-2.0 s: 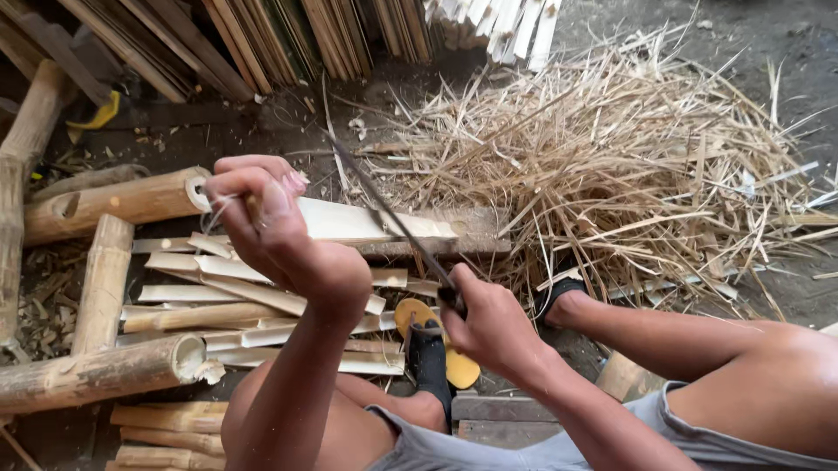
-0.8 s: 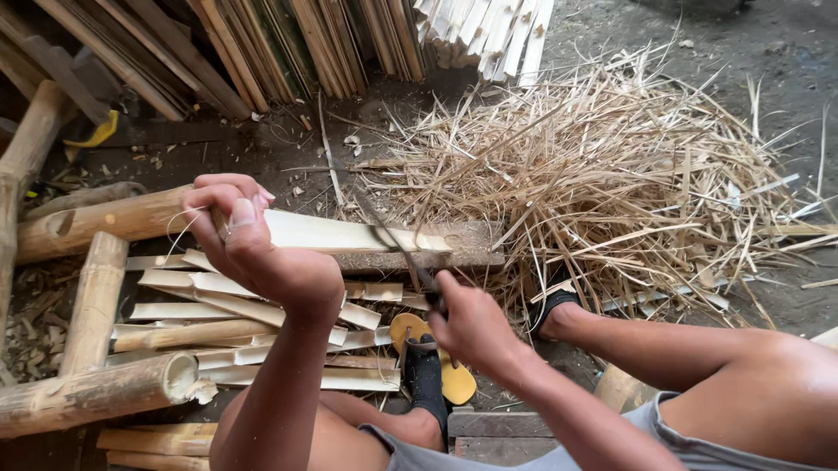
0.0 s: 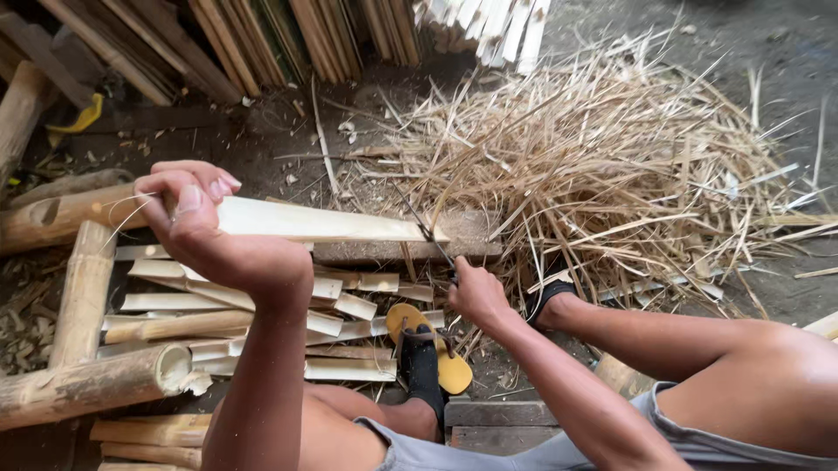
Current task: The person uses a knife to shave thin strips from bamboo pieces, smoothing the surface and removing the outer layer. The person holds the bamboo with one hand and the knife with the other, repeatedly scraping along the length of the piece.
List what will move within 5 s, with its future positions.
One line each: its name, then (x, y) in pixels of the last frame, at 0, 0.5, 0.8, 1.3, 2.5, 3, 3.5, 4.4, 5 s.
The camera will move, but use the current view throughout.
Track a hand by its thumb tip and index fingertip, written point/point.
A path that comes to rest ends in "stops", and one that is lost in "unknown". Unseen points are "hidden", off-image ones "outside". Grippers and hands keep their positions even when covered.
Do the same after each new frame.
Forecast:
long knife: (431, 239) (443, 238) (458, 252) (388, 227) (408, 242) (420, 219) (447, 239) (408, 226) (457, 245)
pale split bamboo strip: (308, 224) (316, 216) (320, 210) (326, 234) (314, 220) (320, 212) (274, 202) (320, 221) (298, 227)
left hand: (181, 187)/(213, 188) (218, 187)/(233, 193) (202, 172)/(232, 175) (215, 217)/(237, 230) (164, 192)/(189, 203) (186, 181)/(209, 196) (86, 166)/(164, 150) (182, 176)/(242, 218) (126, 172)/(190, 205)
right hand: (460, 280)/(463, 267) (471, 296)/(477, 278) (470, 297)/(478, 283) (427, 312)/(436, 293) (438, 285)/(442, 271) (448, 284)/(455, 271) (470, 286)/(474, 271) (439, 293)/(448, 274) (472, 285)/(475, 274)

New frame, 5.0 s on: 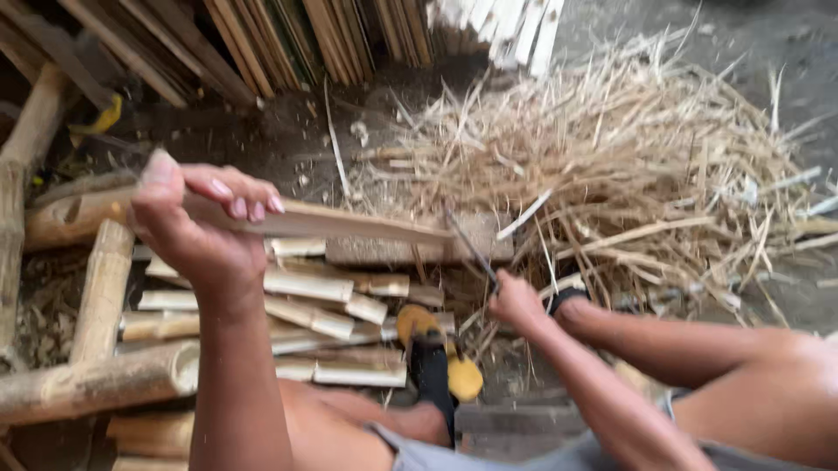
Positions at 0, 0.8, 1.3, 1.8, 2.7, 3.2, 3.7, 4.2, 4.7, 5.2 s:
long knife: (473, 249) (441, 224) (374, 216) (419, 244) (437, 222) (433, 231) (457, 258) (402, 203) (443, 228) (429, 214)
pale split bamboo strip: (321, 222) (316, 197) (328, 210) (314, 208) (362, 185) (336, 197) (326, 194) (329, 179) (312, 170) (306, 157)
left hand: (159, 159)/(218, 195) (156, 136)/(215, 176) (186, 150)/(248, 191) (145, 139)/(213, 184) (336, 146)/(288, 155) (292, 140)/(249, 154) (277, 141)/(238, 152) (283, 119)/(248, 135) (253, 109)/(221, 122) (248, 96)/(221, 112)
right hand: (486, 290)/(490, 279) (466, 296)/(475, 283) (422, 305)/(430, 290) (444, 293)/(447, 282) (457, 296)/(463, 280) (468, 291)/(469, 263) (475, 289)/(483, 277) (434, 290)/(443, 281) (463, 286)/(466, 268) (457, 280)/(461, 263)

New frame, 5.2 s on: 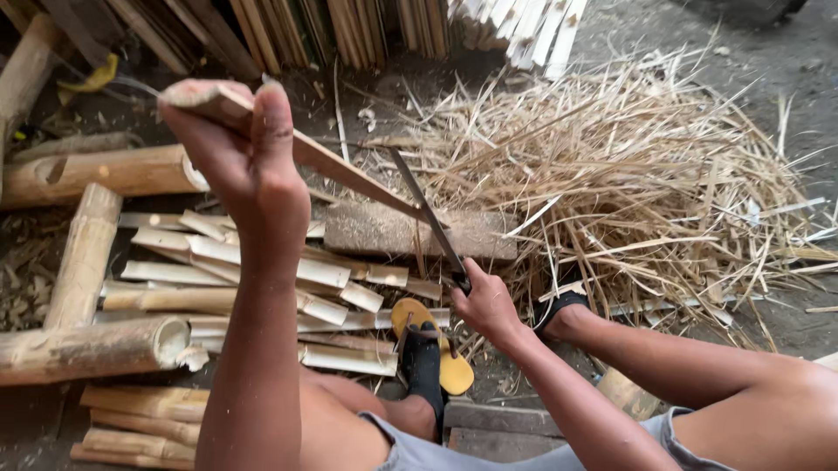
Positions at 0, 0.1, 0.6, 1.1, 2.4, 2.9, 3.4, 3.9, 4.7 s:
long knife: (432, 220) (442, 225) (475, 252) (493, 250) (395, 254) (392, 248) (422, 232) (348, 228) (449, 235)
pale split bamboo strip: (321, 160) (327, 161) (367, 172) (431, 252) (331, 231) (318, 215) (321, 216) (324, 224) (311, 217)
left hand: (267, 96)/(238, 111) (265, 91)/(239, 109) (227, 123)/(302, 118) (425, 200)/(422, 187) (220, 187)/(252, 214) (209, 182)/(233, 203) (204, 176)/(229, 201) (216, 191)/(229, 215) (169, 183)/(210, 206)
right hand: (459, 287)/(463, 270) (462, 290)/(467, 279) (486, 302)/(491, 293) (497, 295)/(505, 289) (439, 312)/(446, 297) (442, 309)/(446, 289) (448, 305)/(455, 287) (426, 309)/(429, 297) (480, 292)/(482, 279)

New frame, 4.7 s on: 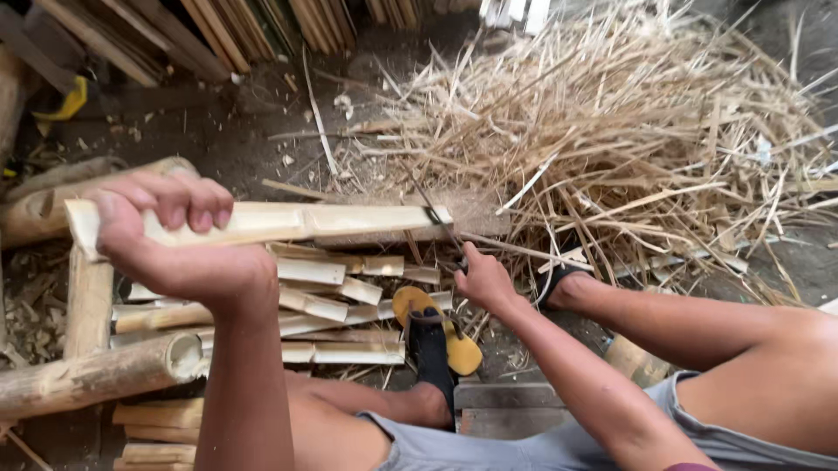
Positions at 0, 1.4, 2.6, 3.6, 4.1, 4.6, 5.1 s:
long knife: (436, 218) (436, 226) (400, 207) (462, 223) (488, 215) (434, 185) (239, 279)
pale split bamboo strip: (268, 222) (315, 207) (328, 186) (320, 175) (283, 154) (246, 117) (229, 288)
left hand: (102, 205)/(155, 223) (198, 168)/(224, 208) (276, 171)/(237, 169) (245, 126)/(205, 137) (367, 158)/(340, 163) (264, 143)/(253, 135) (225, 320)/(227, 323)
right hand: (473, 273)/(474, 260) (456, 285)/(460, 266) (446, 291)/(452, 276) (475, 271)/(482, 250) (501, 262)/(509, 255) (448, 249)/(456, 238) (289, 320)/(300, 310)

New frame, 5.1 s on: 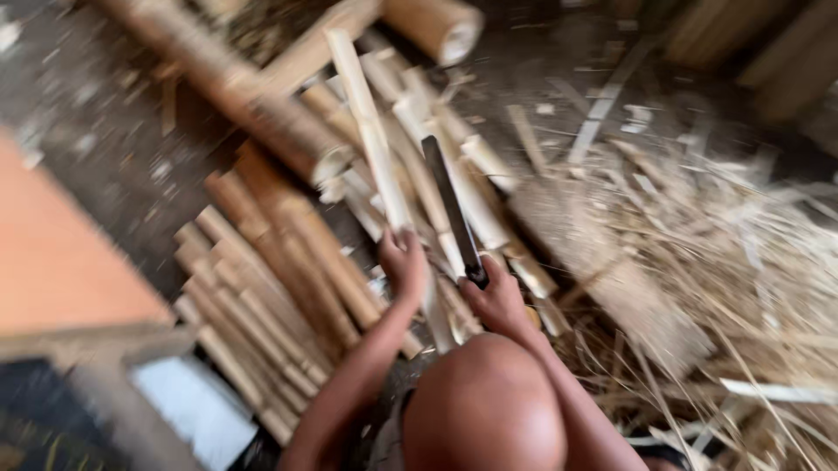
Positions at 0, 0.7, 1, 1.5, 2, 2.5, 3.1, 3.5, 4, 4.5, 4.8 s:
long knife: (453, 212) (367, 197) (375, 192) (365, 145) (368, 168) (455, 113) (786, 343) (787, 375) (756, 366) (707, 341) (756, 357)
pale split bamboo strip: (384, 177) (415, 167) stops
split bamboo strip with ragged end: (367, 216) (367, 216) (362, 225) (361, 225) (382, 225) (368, 115) (731, 134) outside outside outside outside
left hand: (406, 226)/(401, 228) (360, 217)/(341, 221) (351, 220)/(359, 229) (354, 224)/(364, 227) (420, 230)/(419, 241) (463, 194)/(449, 194) (822, 209)/(808, 210) outside outside outside outside
right hand: (461, 281)/(472, 279) (388, 245)/(398, 242) (394, 242)/(405, 242) (401, 193)/(411, 191) (399, 205)/(409, 201) (479, 199)/(500, 195) (752, 440)/(772, 440) (734, 448)/(741, 445) (730, 458)/(740, 453) (681, 440)/(700, 432) (716, 442)/(732, 440)

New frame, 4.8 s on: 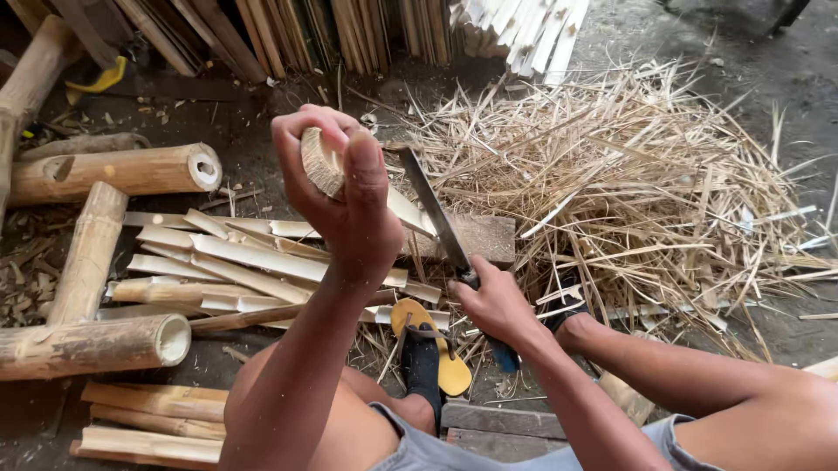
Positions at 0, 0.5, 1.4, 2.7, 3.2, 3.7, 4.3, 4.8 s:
long knife: (439, 220) (462, 270) (410, 183) (422, 239) (453, 224) (469, 246) (442, 231) (378, 229)
split bamboo strip with ragged end: (399, 207) (368, 213) (368, 217) (342, 195) (335, 174) (330, 192) (384, 225) (377, 245)
left hand: (360, 137)/(346, 144) (323, 134)/(313, 143) (321, 194)/(302, 201) (258, 149)/(234, 151) (236, 135)/(210, 126) (188, 128)/(214, 129) (311, 196)/(319, 203) (296, 225)/(300, 228)
right hand: (455, 283)/(468, 275) (477, 296)/(487, 276) (449, 308)/(465, 299) (437, 285)/(441, 276) (457, 271)/(465, 257) (495, 285)/(496, 266) (469, 305)/(469, 284) (430, 303)/(440, 287)

